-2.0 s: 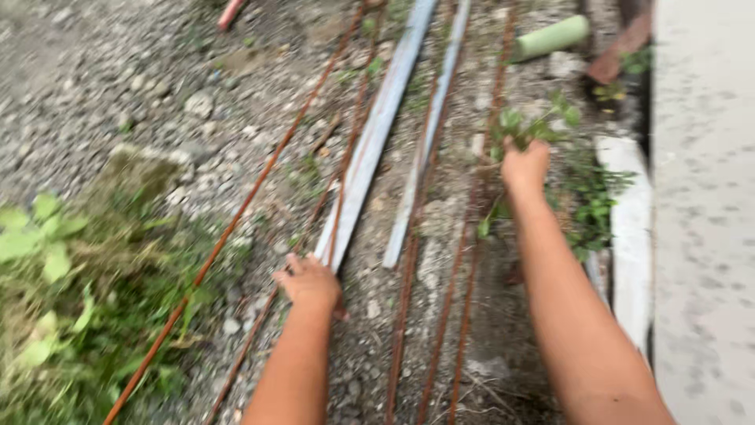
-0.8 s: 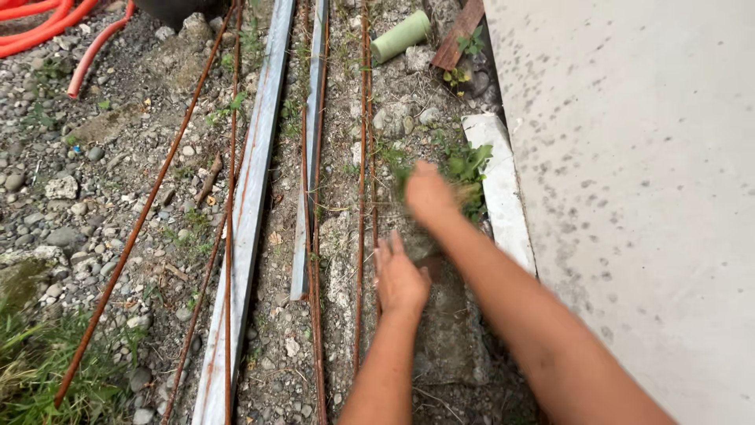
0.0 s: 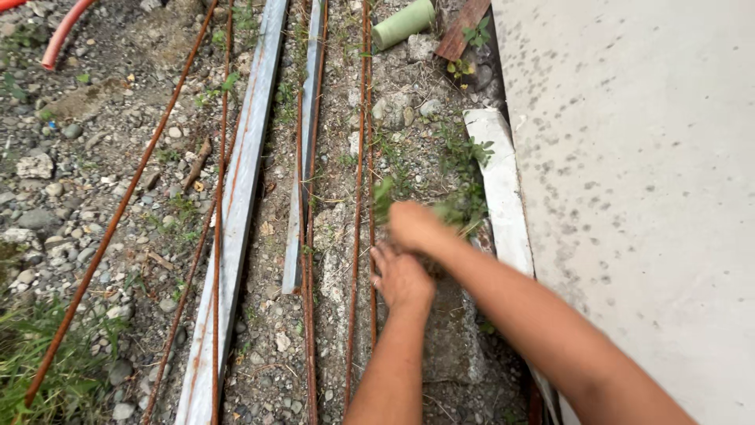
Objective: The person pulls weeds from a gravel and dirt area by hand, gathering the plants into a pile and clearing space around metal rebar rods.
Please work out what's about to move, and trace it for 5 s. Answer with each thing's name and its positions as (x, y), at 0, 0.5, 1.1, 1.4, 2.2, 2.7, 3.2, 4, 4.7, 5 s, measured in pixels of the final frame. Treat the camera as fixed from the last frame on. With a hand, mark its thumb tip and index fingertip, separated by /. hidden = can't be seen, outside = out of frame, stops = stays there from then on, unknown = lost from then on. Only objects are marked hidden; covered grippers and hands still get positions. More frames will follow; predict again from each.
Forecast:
bunch of leafy weeds: (431, 209) (463, 183) (460, 180) (452, 162) (451, 154) (474, 147) (490, 171) (427, 170) (472, 143) (480, 136)
left hand: (416, 270)/(401, 247) (404, 273)/(361, 234) (406, 268)/(368, 229) (411, 266)/(368, 229) (420, 265)/(380, 230) (417, 272)/(377, 230) (432, 264)/(396, 223) (414, 253)/(379, 215) (418, 260)/(397, 203) (417, 257)/(395, 200)
right hand: (398, 235)/(402, 231) (440, 203)/(447, 193) (441, 203)/(444, 192) (444, 189)/(450, 181) (433, 193)/(435, 181) (462, 192)/(465, 186) (464, 201)/(476, 193) (409, 186)/(413, 178) (441, 159)/(446, 145) (451, 150)/(456, 152)

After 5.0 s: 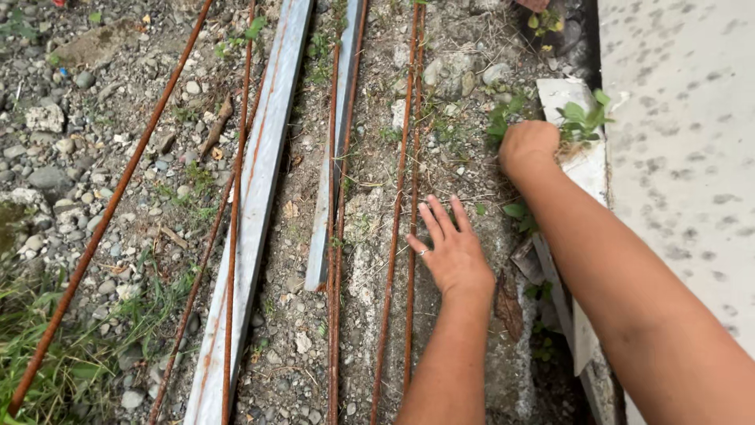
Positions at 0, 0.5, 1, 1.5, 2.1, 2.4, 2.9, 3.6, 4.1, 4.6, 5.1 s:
bunch of leafy weeds: (554, 124) (524, 174) (126, 184) outside outside outside outside outside outside outside hidden
left hand: (467, 269)/(449, 196) (457, 296)/(426, 226) outside unknown
right hand: (516, 139)/(520, 141) (473, 196)/(482, 194) outside/(21, 255) outside unknown

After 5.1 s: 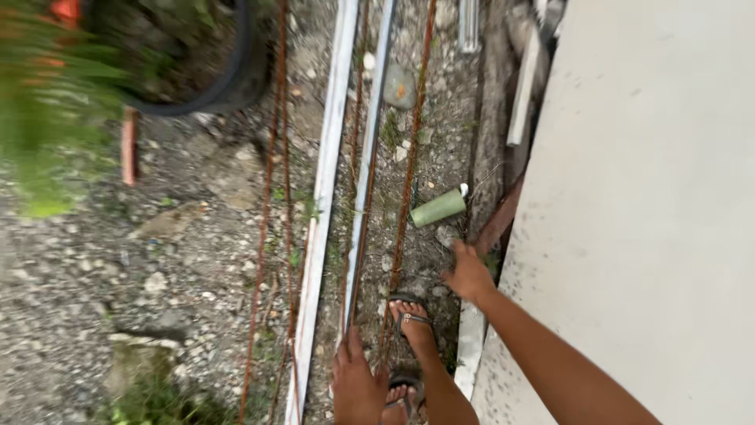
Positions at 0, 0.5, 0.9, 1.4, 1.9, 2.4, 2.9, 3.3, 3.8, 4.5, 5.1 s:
pale green plastic cup: (439, 208) (424, 182) (407, 203) (370, 235) (311, 342) (138, 232) (138, 232) (138, 232) (138, 232) (138, 232) hidden
left hand: (385, 368)/(349, 329) (402, 276)/(378, 257) (386, 268)/(357, 247) (391, 257)/(362, 241) (306, 386)/(280, 385) (306, 420)/outside (348, 365)/(325, 360) (395, 318)/(370, 311) (421, 270)/(396, 261) (370, 209)/(367, 190) (369, 159)/(373, 141)
right hand: (446, 274)/(459, 241) (437, 178)/(448, 172) (420, 224)/(420, 219) (379, 241)/(385, 220) (307, 352)/(313, 329) (312, 361)/(302, 329) (431, 295)/(436, 268) (451, 279)/(458, 258) (440, 249)/(449, 228) (397, 205)/(388, 188) (393, 200)/(397, 199)

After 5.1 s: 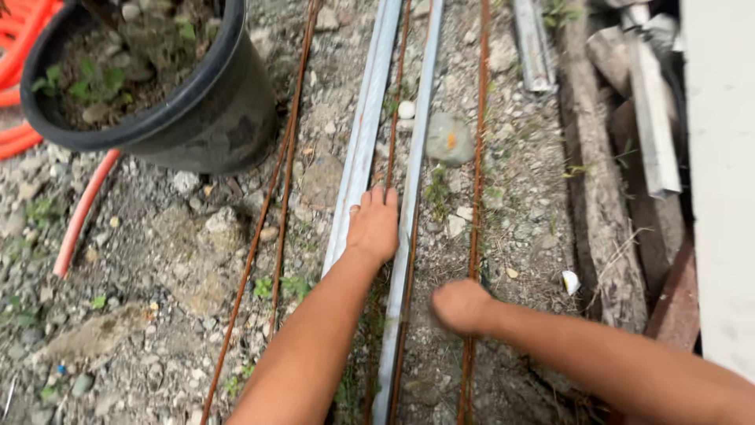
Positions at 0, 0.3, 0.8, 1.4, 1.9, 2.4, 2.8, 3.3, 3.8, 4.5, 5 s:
bunch of thin grassy weeds: hidden hidden hidden hidden hidden hidden hidden hidden hidden (488, 216) (486, 197)
left hand: (388, 229)/(392, 196) (404, 260)/(399, 216) (418, 276)/(404, 207) (411, 233)/(413, 195) (410, 227)/(416, 195) (416, 229)/(424, 191) (410, 223)/(423, 185) (419, 225)/(435, 192) (489, 291)/(481, 218) (447, 257)/(431, 199) (429, 263)/(425, 208)
right hand: (447, 311)/(455, 307) (442, 244)/(451, 254) (436, 236)/(438, 205) (428, 219)/(437, 231) (446, 189)/(450, 187) (477, 185)/(481, 156) (505, 193)/(507, 194) (488, 247)/(492, 247) (559, 206)/(560, 195) (482, 259)/(492, 217) (501, 228)/(511, 231)

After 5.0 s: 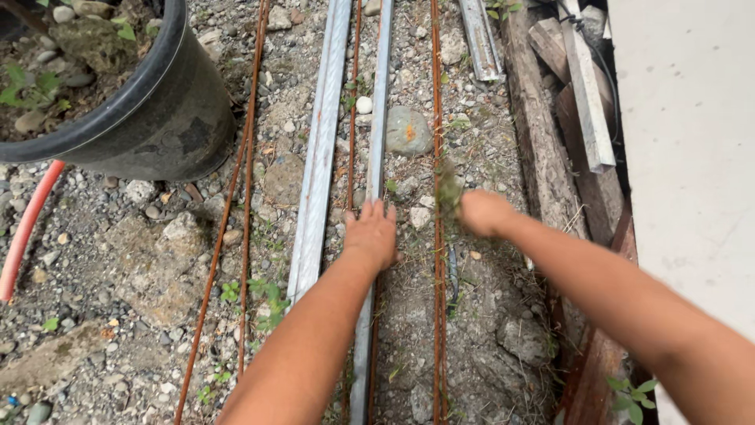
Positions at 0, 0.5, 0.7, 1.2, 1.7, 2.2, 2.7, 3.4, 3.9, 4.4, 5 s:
bunch of thin grassy weeds: (447, 191) (362, 258) (368, 267) (345, 166) (327, 266) (308, 237) (320, 306) (288, 245) (262, 281) (269, 273) (294, 165)
left hand: (399, 258)/(389, 206) (336, 232)/(333, 213) (327, 229)/(325, 215) (318, 238)/(319, 228) (299, 239)/(291, 221) (261, 236)/(258, 220) (263, 236)/(261, 221) (200, 215)/(200, 202) (228, 281)/(232, 261) (244, 289)/(251, 292) (245, 268)/(241, 267)
right hand: (464, 219)/(474, 220) (377, 271)/(380, 262) (391, 270)/(380, 246) (351, 181)/(354, 179) (348, 267)/(345, 261) (320, 253)/(314, 247) (335, 323)/(322, 328) (310, 225)/(304, 211) (284, 299)/(255, 282) (278, 270)/(287, 270) (279, 174)/(284, 177)

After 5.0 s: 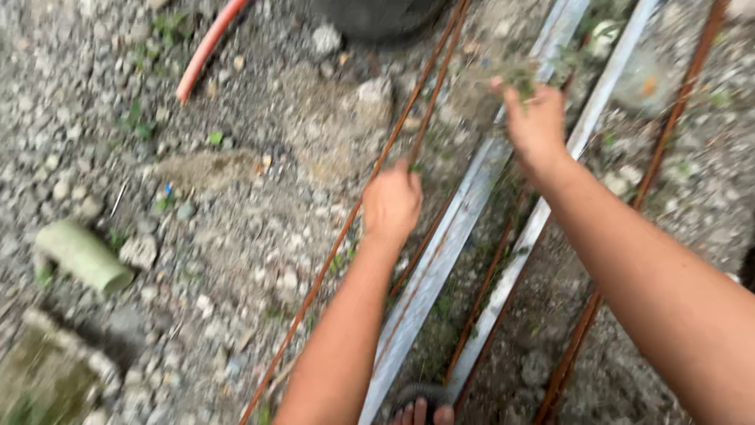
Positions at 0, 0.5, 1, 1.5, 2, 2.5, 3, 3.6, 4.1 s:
bunch of thin grassy weeds: (519, 80) (377, 258) (377, 265) (419, 93) outside hidden hidden hidden hidden
left hand: (413, 175)/(405, 173) (358, 289)/(361, 280) (369, 287)/(374, 278) (414, 139)/(415, 121) outside/(713, 36) outside unknown
right hand: (499, 86)/(496, 91) (408, 290)/(414, 283) (403, 282)/(404, 283) (436, 149)/(439, 122) (652, 104)/(642, 90) unknown

